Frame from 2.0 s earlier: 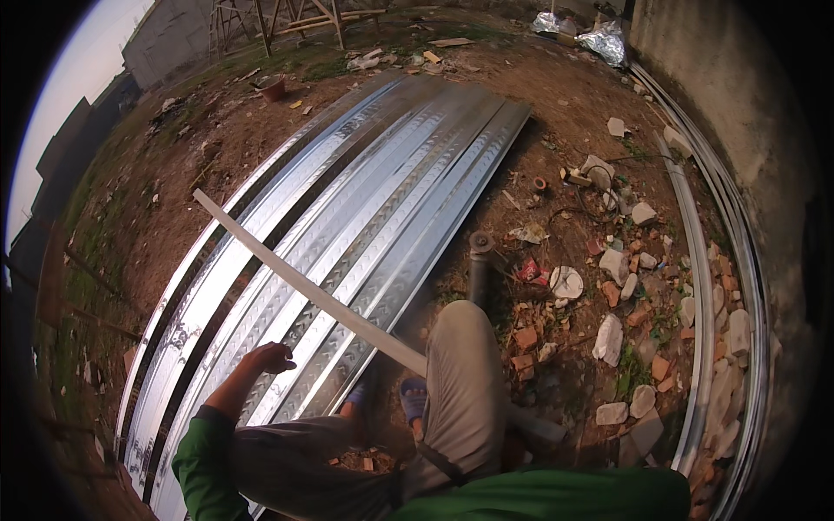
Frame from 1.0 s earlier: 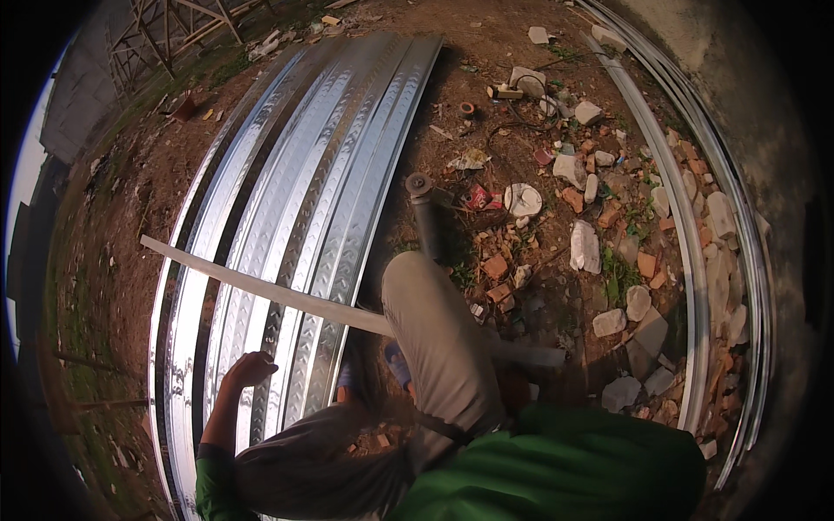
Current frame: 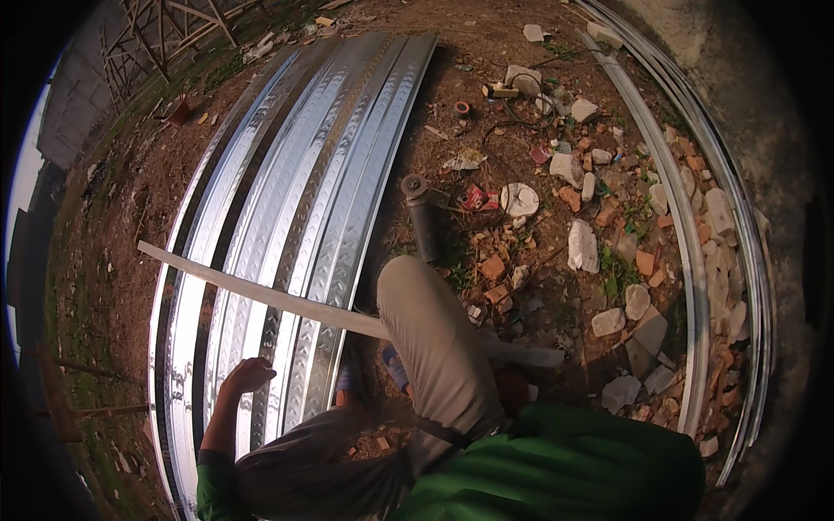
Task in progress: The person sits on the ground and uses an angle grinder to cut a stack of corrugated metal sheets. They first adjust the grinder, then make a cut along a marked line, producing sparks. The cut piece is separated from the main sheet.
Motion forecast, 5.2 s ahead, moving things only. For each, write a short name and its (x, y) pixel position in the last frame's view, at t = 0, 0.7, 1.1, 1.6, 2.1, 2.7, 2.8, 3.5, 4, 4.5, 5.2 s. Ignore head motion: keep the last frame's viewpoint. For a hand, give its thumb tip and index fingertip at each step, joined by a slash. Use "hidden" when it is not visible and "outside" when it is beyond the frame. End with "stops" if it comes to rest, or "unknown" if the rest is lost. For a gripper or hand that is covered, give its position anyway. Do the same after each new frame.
left hand: (273, 373)/(268, 370) (274, 375)/(270, 371) (275, 378)/(270, 371) (271, 373)/(272, 375) (270, 376)/(265, 376) (269, 374)/(266, 375) (266, 372)/(264, 374) (271, 380)/(267, 372) (272, 380)/(270, 371) (271, 375)/(270, 371) (164, 371)/(162, 362)
right hand: (497, 387)/(492, 373) (495, 387)/(491, 373) (494, 385)/(489, 371) (492, 386)/(490, 377) (493, 387)/(488, 378) (489, 384)/(489, 375) (489, 384)/(490, 377) (489, 383)/(484, 370) (488, 385)/(485, 375) (490, 381)/(490, 373) (292, 432)/(284, 430)

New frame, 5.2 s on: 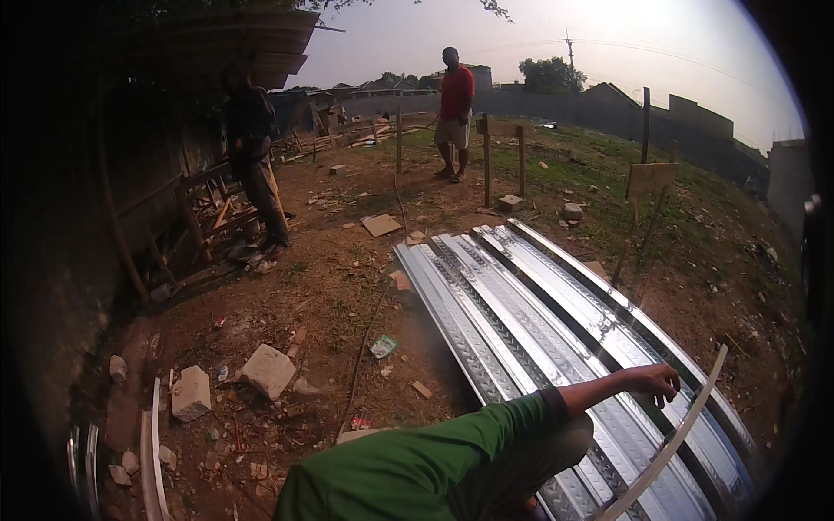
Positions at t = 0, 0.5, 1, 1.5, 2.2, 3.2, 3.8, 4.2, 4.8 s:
left hand: (670, 396)/(673, 392) (555, 415)/(575, 417) (516, 422)/(517, 404) (525, 417)/(516, 378) (514, 402)/(512, 400) (503, 412)/(504, 409) (497, 408)/(497, 405) stops
right hand: (554, 460)/(559, 451) (478, 395)/(479, 383) (505, 415)/(506, 406) (544, 402)/(547, 395) (561, 372)/(565, 367) (501, 433)/(505, 426) (500, 438)/(507, 430) (504, 428)/(511, 421) (504, 431)/(512, 424)

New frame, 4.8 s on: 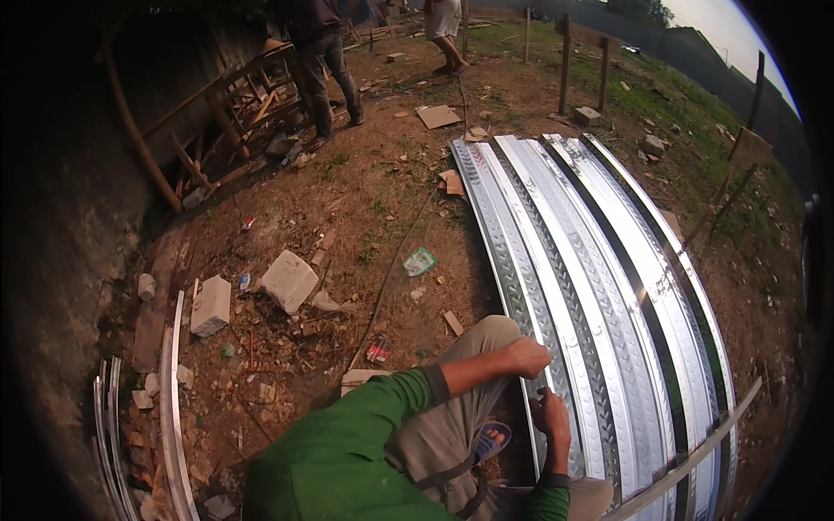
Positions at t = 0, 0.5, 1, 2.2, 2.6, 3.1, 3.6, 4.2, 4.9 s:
right hand: (531, 401)/(542, 393) (528, 402)/(538, 394) (528, 401)/(538, 393) (503, 400)/(503, 397) (506, 393)/(510, 388) (507, 404)/(513, 400) (523, 409)/(533, 403) stops

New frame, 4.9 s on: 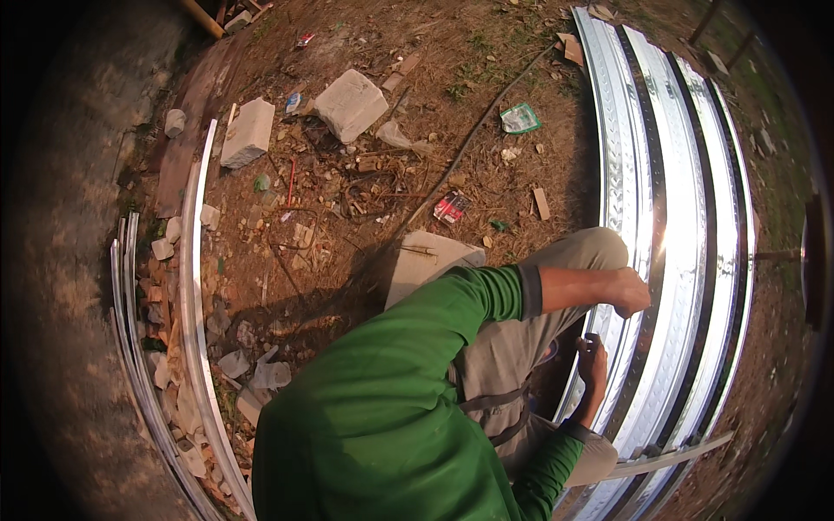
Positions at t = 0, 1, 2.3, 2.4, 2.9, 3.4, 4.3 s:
left hand: (621, 306)/(620, 306) (610, 300)/(608, 293) stops

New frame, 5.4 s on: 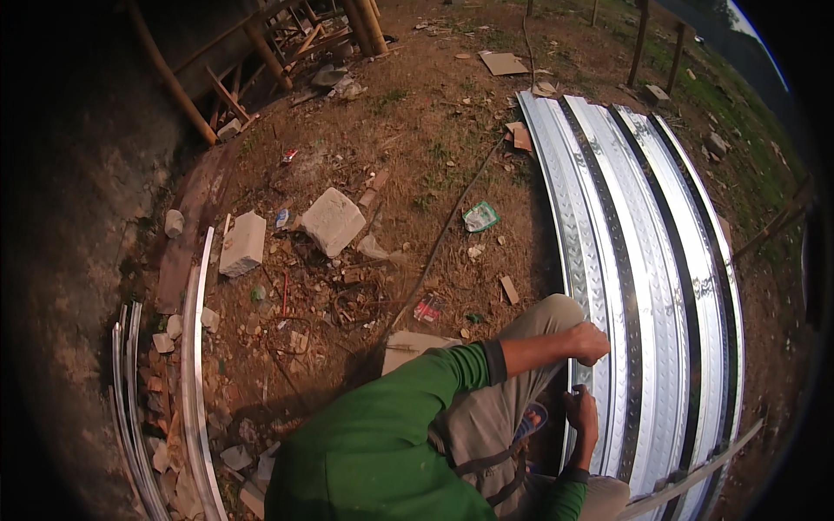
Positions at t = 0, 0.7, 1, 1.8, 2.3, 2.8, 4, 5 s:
left hand: (585, 355)/(586, 354) (584, 354)/(583, 345) (582, 352)/(580, 343) (719, 364)/(716, 378) outside outside (625, 503)/(629, 494) (634, 487)/(637, 479)
right hand: (567, 396)/(576, 390) (553, 390)/(560, 389) (553, 383)/(556, 384) (554, 383)/(562, 384) (559, 378)/(564, 379) (587, 378)/(588, 377) outside outside

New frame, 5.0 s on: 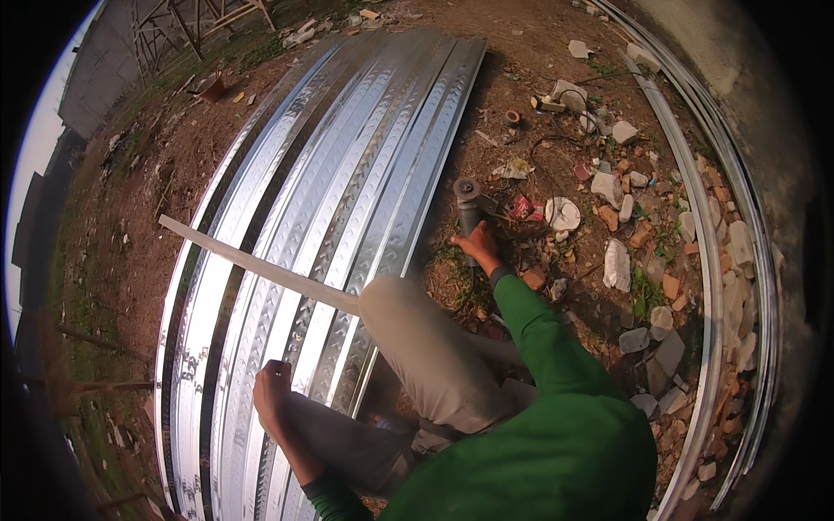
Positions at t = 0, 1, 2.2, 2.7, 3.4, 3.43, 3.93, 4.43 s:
angle grinder: (470, 219) (432, 372) (429, 432) (440, 410) (442, 423) (441, 421) (416, 407) (413, 411)
left hand: (283, 367)/(281, 368) (390, 360)/(405, 318) (441, 385)/(466, 359) (433, 387)/(455, 344) (404, 391)/(434, 363) (402, 391)/(433, 363) (381, 384)/(418, 363) (383, 381)/(424, 359)
right hand: (457, 237)/(483, 223) (503, 364)/(462, 337) (413, 370)/(390, 341) (424, 326)/(417, 324) (395, 357)/(391, 357) (393, 359)/(388, 358) (423, 340)/(399, 294) (415, 365)/(390, 335)

